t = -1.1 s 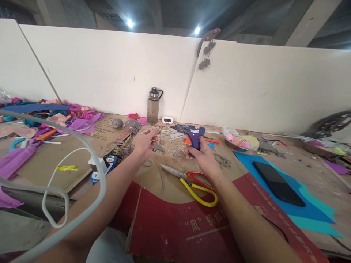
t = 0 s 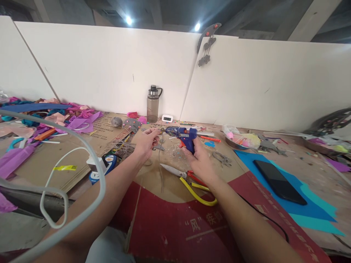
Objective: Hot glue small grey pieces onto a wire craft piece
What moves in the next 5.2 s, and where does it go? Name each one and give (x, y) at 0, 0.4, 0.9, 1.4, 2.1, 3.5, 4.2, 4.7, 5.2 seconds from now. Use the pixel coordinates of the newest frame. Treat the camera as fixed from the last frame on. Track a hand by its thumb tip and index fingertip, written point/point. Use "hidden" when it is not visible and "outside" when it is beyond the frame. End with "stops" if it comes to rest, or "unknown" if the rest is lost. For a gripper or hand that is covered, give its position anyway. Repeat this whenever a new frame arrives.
blue hot glue gun: (185, 135) (184, 135) (182, 138) (190, 143) (205, 153) stops
thin wire craft piece with grey strip and yellow tip: (161, 134) (161, 134) (161, 134) (158, 130) (170, 136) (174, 142) (176, 145) (175, 143) (177, 147)
left hand: (163, 130)/(158, 133) (163, 130)/(157, 134) (162, 131)/(158, 134) (159, 129)/(156, 130) (169, 135)/(167, 134) (173, 144)/(174, 141) (175, 148)/(177, 147) (172, 145)/(173, 146) (177, 147)/(178, 149)
right hand: (184, 147)/(183, 135) (184, 147)/(184, 135) (184, 149)/(183, 143) unknown

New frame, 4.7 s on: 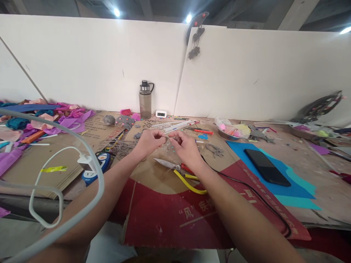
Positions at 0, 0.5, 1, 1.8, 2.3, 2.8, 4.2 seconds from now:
blue hot glue gun: (192, 144) (192, 144) (192, 144) (192, 144) (187, 143) hidden (173, 130)
thin wire craft piece with grey strip and yellow tip: (167, 137) (169, 141) (166, 138) (138, 124) (145, 126) (148, 125) (153, 127)
left hand: (165, 140)/(165, 141) (169, 142)/(170, 143) (163, 139)/(163, 140) (139, 119)/(138, 121) (147, 121)/(143, 124) (149, 123)/(145, 126) (155, 125)/(151, 129)
right hand: (171, 139)/(169, 137) (173, 140)/(172, 143) (170, 141)/(169, 142) (149, 180)/(149, 180) (190, 146)/(193, 148) unknown

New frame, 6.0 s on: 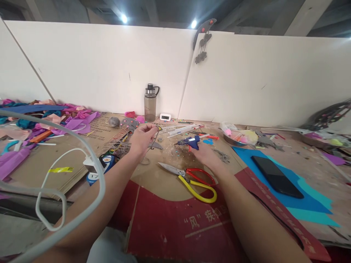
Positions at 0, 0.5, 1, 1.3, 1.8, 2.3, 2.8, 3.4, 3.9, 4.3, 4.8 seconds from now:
blue hot glue gun: (190, 142) (202, 153) (202, 153) (202, 153) (202, 153) (202, 153) (202, 153) (202, 153) (202, 153) (202, 153) (192, 148)
thin wire craft piece with grey strip and yellow tip: (159, 130) (169, 135) (170, 136) (170, 135) (171, 136) (172, 139) (173, 141) (173, 141) (167, 136) (150, 125) (155, 126)
left hand: (159, 128)/(156, 130) (166, 134)/(166, 134) (170, 134)/(168, 134) (169, 133)/(167, 134) (171, 135)/(169, 136) (174, 138)/(171, 139) (175, 140)/(174, 141) (176, 141)/(174, 143) (166, 133)/(165, 135) (151, 122)/(151, 124) (156, 124)/(154, 126)
right hand: (191, 148)/(194, 149) (169, 142)/(177, 136) (173, 138)/(175, 138) (173, 138)/(173, 141) (174, 137)/(175, 143) (176, 137)/(175, 137) (176, 141)/(175, 142) (175, 142)/(174, 143) (175, 143)/(173, 146) (152, 190)/(153, 189) (193, 149)/(198, 152)

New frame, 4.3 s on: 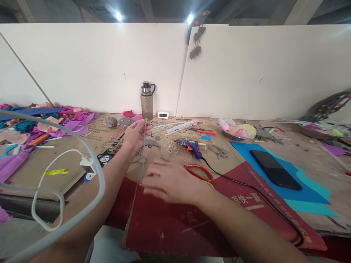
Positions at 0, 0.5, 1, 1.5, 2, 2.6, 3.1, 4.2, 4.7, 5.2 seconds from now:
blue hot glue gun: (192, 147) (189, 145) (192, 136) (186, 126) (180, 129) (179, 130) (179, 130) (189, 140) (193, 148) (193, 148)
thin wire craft piece with grey strip and yellow tip: (146, 123) (151, 124) (153, 126) (155, 126) (156, 126) (156, 126) (156, 126) (152, 126) (165, 134) (169, 134)
left hand: (146, 120)/(147, 122) (151, 122)/(150, 124) (154, 123)/(152, 128) (155, 124)/(153, 129) (156, 124)/(154, 128) (156, 125)/(155, 130) (156, 125)/(155, 129) (153, 124)/(152, 128) (165, 134)/(167, 134) (168, 133)/(167, 134)
right hand: (148, 187)/(149, 186) (191, 146)/(196, 149) (193, 142)/(195, 141) (183, 138)/(183, 131) (180, 141)/(179, 130) (179, 141)/(178, 132) (179, 141)/(178, 131) (190, 146)/(192, 147) (165, 140)/(169, 133) (174, 134)/(174, 137)

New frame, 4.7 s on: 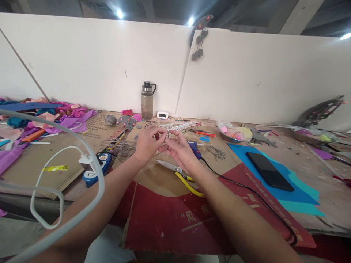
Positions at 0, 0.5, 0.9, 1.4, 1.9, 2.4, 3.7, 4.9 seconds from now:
thin wire craft piece with grey strip and yellow tip: (167, 134) (170, 133) (170, 135) (171, 137) (173, 139) (172, 140) (166, 135) (149, 124)
left hand: (166, 134)/(168, 134) (169, 132)/(168, 133) (170, 133)/(169, 136) (172, 134)/(170, 139) (172, 140)/(174, 140) (171, 141)/(172, 142) (165, 132)/(163, 134) (150, 120)/(146, 122)
right hand: (167, 139)/(171, 133) (176, 134)/(175, 136) (175, 134)/(176, 138) (176, 134)/(174, 137) (177, 139)/(175, 140) (175, 139)/(173, 142) (172, 144)/(170, 146) unknown

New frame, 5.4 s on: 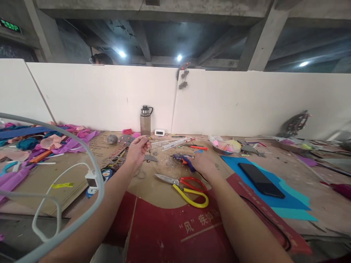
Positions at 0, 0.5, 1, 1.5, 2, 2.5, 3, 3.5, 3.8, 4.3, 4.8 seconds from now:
blue hot glue gun: (183, 159) (184, 156) (181, 140) (176, 144) (176, 146) (174, 146) (174, 146) (174, 147) (174, 147) (179, 144) hidden
thin wire craft piece with grey strip and yellow tip: (149, 141) (149, 140) (151, 142) (154, 142) (156, 144) (155, 144) (156, 144) (156, 144) (155, 143) (152, 143) (160, 146)
left hand: (148, 138)/(147, 138) (150, 138)/(148, 140) (152, 140)/(149, 143) (155, 142)/(152, 144) (156, 142)/(154, 144) (158, 143)/(154, 146) (156, 142)/(153, 144) (156, 142)/(153, 145) (156, 142)/(153, 144) (154, 141)/(150, 144) (161, 145)/(158, 148)
right hand: (188, 156)/(192, 159) (188, 162)/(188, 161) (180, 148)/(183, 145) (177, 153)/(176, 145) (176, 154)/(176, 149) (175, 154)/(175, 149) (176, 154)/(175, 148) (175, 154)/(175, 149) (175, 154)/(176, 150) (178, 151)/(178, 146) unknown

